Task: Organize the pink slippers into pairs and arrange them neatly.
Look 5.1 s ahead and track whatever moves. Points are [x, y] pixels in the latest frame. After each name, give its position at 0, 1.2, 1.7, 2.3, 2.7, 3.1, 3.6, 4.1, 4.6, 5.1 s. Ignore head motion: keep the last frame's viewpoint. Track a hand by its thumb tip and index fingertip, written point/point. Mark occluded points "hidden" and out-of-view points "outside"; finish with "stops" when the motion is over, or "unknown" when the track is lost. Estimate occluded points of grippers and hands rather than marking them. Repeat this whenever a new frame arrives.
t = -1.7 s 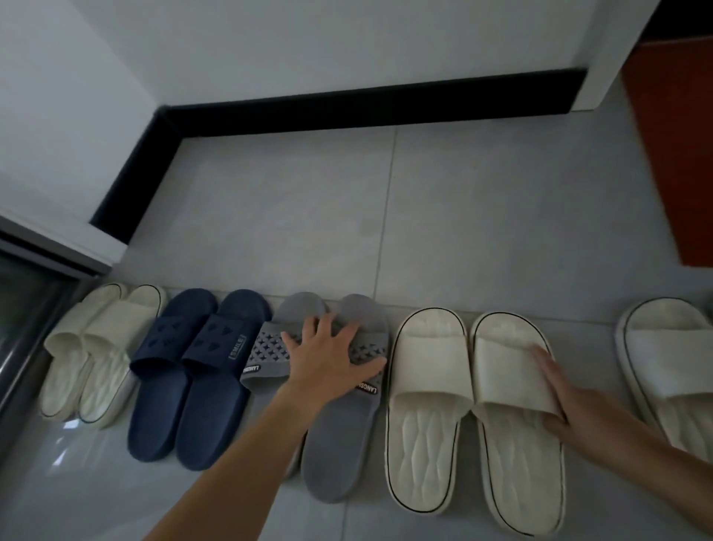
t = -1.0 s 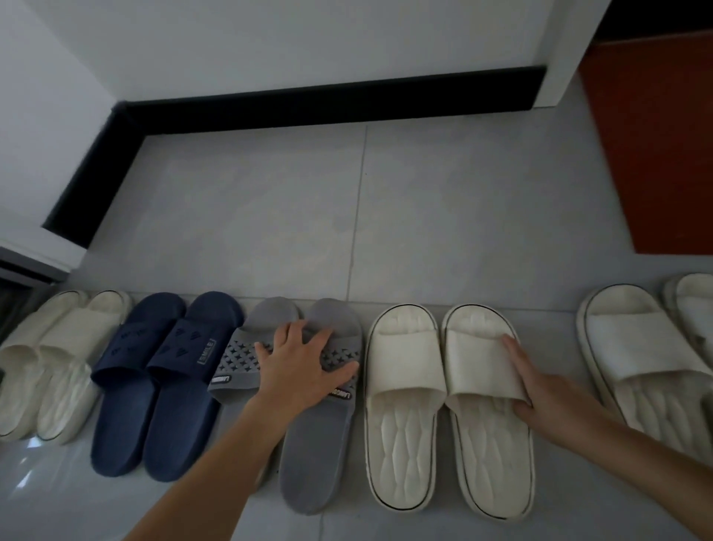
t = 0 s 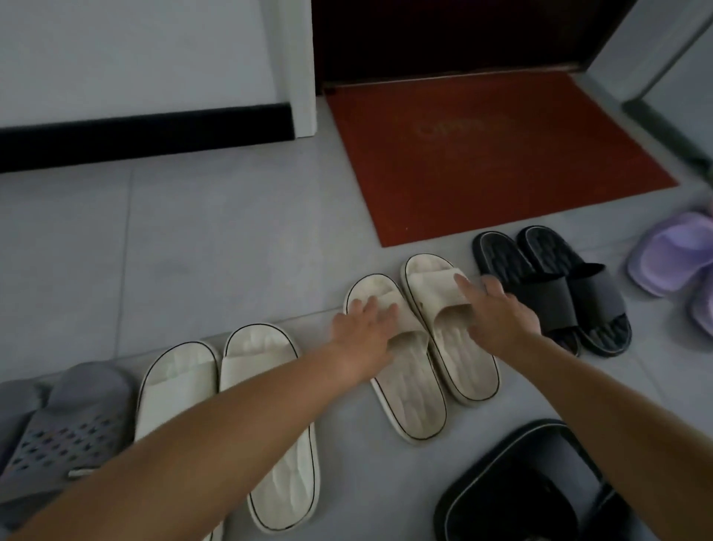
cream slipper (left foot): [398, 357] [355, 401] [361, 402] [371, 345] stops
cream slipper (right foot): [449, 327] [422, 383] [424, 384] [453, 356] stops
black slipper (first pair, left foot): [576, 290] [576, 290] [576, 290] [576, 290] [576, 290] [576, 290] [576, 290] [598, 280] [658, 238] [613, 270]
black slipper (first pair, right foot): [524, 284] [524, 284] [524, 284] [524, 284] [524, 284] [524, 284] [538, 292] [521, 291] [580, 273] [621, 337]
black slipper (second pair, left foot): [518, 489] [518, 489] [518, 489] [519, 499] [661, 456] outside [702, 405] stops
black slipper (second pair, right foot): [618, 519] [618, 519] [618, 519] outside outside outside outside stops
left hand: [387, 344]/[395, 296] [331, 371]/[347, 329] [379, 390]/[368, 328] [513, 453]/[571, 436] [626, 409]/[671, 375] [693, 423]/[676, 365] [603, 304]/[592, 285] [546, 277]/[529, 273] [563, 268]/[554, 266] [602, 234]/[599, 252]
right hand: [474, 324]/[460, 274] [443, 351]/[417, 317] [451, 374]/[440, 323] outside/[661, 514] outside outside [665, 338]/[644, 304] [603, 281]/[596, 264] [677, 209]/[679, 226] [619, 234]/[616, 232]

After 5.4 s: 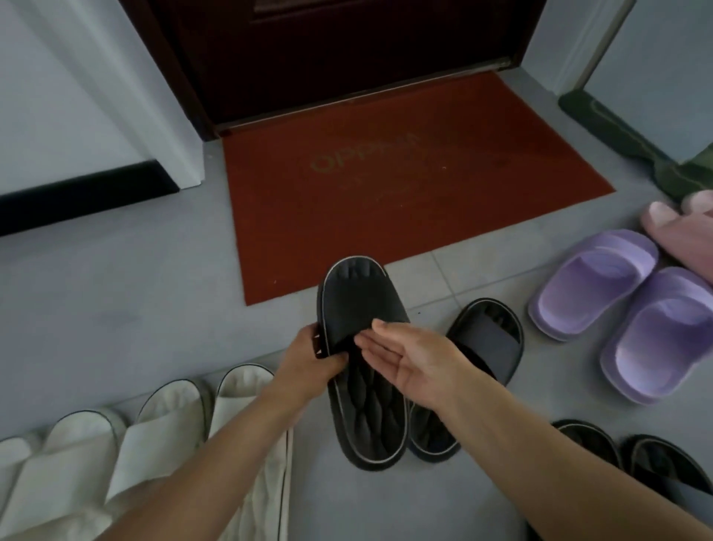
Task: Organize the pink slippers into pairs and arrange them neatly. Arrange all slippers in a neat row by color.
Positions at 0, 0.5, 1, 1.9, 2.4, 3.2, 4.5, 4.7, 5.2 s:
cream slipper (right foot): [254, 457] [254, 457] [254, 457] [254, 457] [237, 480] [293, 429] stops
black slipper (first pair, left foot): [363, 359] [346, 390] [349, 407] [351, 435] [346, 438] [344, 441] [356, 405] stops
black slipper (first pair, right foot): [474, 363] [456, 381] [413, 405] [415, 415] [412, 418] [407, 421] [447, 414] stops
black slipper (second pair, left foot): [585, 446] [585, 446] [585, 446] [585, 446] [585, 446] [585, 446] outside outside [505, 410]
black slipper (second pair, right foot): [668, 474] [668, 474] [668, 474] [668, 474] [668, 474] [668, 474] outside outside [562, 390]
left hand: [353, 357]/[343, 332] [326, 393]/[317, 369] [344, 379]/[337, 328] [336, 415]/[333, 353] [289, 471]/[284, 371] [328, 429]/[328, 359] [565, 532]/[579, 439] outside/[615, 465] [492, 386]/[480, 329]
right hand: [366, 325]/[364, 325] [475, 371]/[492, 335] [421, 379]/[404, 321] [419, 389]/[393, 332] [405, 398]/[391, 330] [402, 400]/[387, 335] outside/[659, 464] outside/[639, 456] [561, 371]/[508, 312]

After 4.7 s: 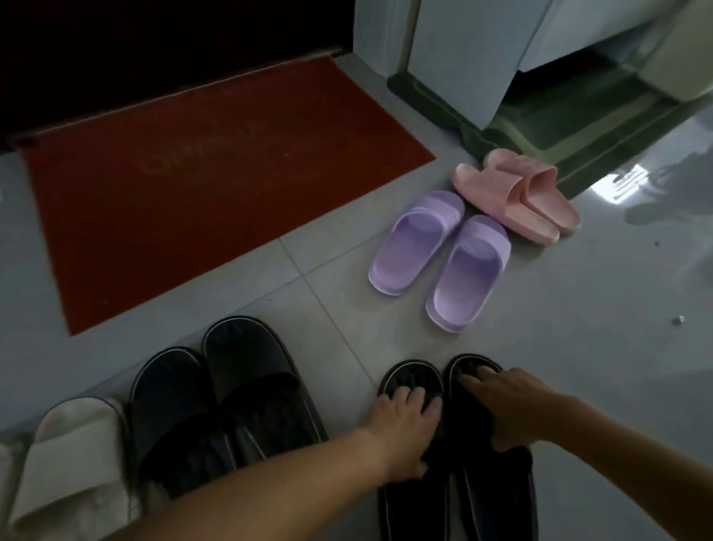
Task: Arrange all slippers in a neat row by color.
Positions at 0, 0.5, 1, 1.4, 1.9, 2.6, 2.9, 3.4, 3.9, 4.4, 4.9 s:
black slipper (first pair, right foot): [260, 393] [260, 393] [260, 393] [260, 393] [260, 393] [256, 402] [323, 288] stops
black slipper (second pair, left foot): [413, 457] [337, 369] [338, 362] [333, 354] [333, 357] [331, 357] [331, 357] [332, 359] [318, 318] stops
black slipper (second pair, right foot): [490, 452] [381, 337] [401, 322] [376, 322] [379, 317] [375, 321] [374, 322] [374, 320] [391, 326] stops
purple slipper (left foot): [416, 242] [416, 242] [416, 242] [416, 242] [416, 242] [416, 242] [416, 242] [416, 242] [416, 242] [418, 228] [429, 294]
purple slipper (right foot): [468, 273] [468, 273] [468, 273] [468, 273] [468, 273] [468, 273] [468, 273] [468, 273] [468, 273] [467, 288] [485, 283]
left hand: [423, 464]/[435, 388] [330, 350]/[319, 302] [334, 341]/[322, 298] [327, 337]/[312, 292] [330, 336]/[314, 294] [282, 376]/[258, 313] [286, 375]/[267, 318] [328, 343]/[323, 294] [413, 237]/[397, 211] [420, 192]/[425, 170] [421, 269]/[410, 231]
right hand: [492, 442]/[457, 375] [383, 322]/[338, 281] [400, 305]/[358, 274] [383, 296]/[338, 275] [377, 299]/[332, 276] [358, 334]/[315, 284] [334, 352]/[303, 301] [352, 326]/[338, 280] [473, 236]/[465, 206] [466, 238]/[471, 222] [486, 268]/[455, 227]

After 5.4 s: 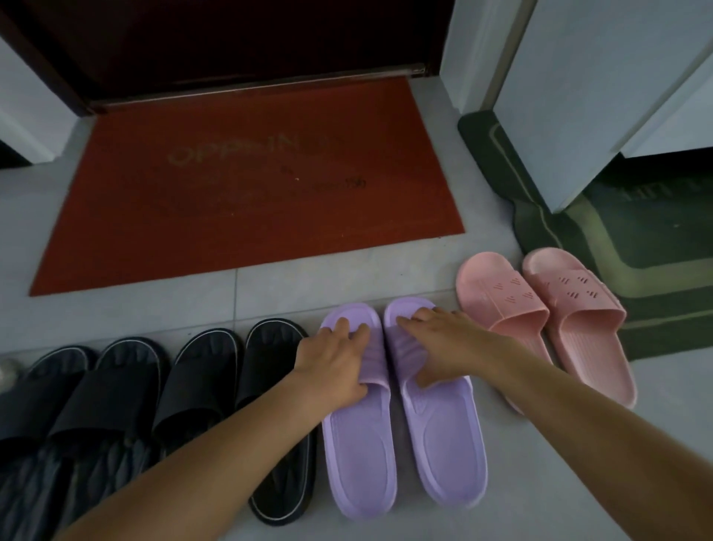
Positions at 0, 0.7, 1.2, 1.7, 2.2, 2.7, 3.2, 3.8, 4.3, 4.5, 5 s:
purple slipper (left foot): [358, 409] [364, 408] [373, 372] [373, 372] [373, 372] [373, 372] [373, 372] [371, 400] [370, 407] [368, 409] [367, 415]
pink slipper (left foot): [504, 316] [504, 316] [512, 333] [514, 381] [503, 382] stops
pink slipper (right foot): [580, 323] [580, 323] [584, 329] [587, 358] [575, 367] [575, 367] [579, 367] [576, 367] stops
left hand: [364, 378]/[364, 318] [406, 389]/[399, 304] [510, 321]/[495, 274] [502, 367]/[489, 319] [491, 373]/[483, 318] [490, 369]/[482, 312] [479, 380]/[454, 308] [384, 395]/[379, 314] [386, 389]/[377, 314] [386, 387]/[376, 313] [379, 389]/[364, 315]
right hand: [412, 381]/[394, 311] [409, 381]/[403, 309] [588, 313]/[573, 278] [577, 322]/[548, 287] [565, 344]/[540, 296] [564, 340]/[538, 292] [538, 381]/[528, 304] [562, 382]/[541, 295] [570, 336]/[542, 298] [568, 341]/[541, 297] [552, 352]/[533, 302]

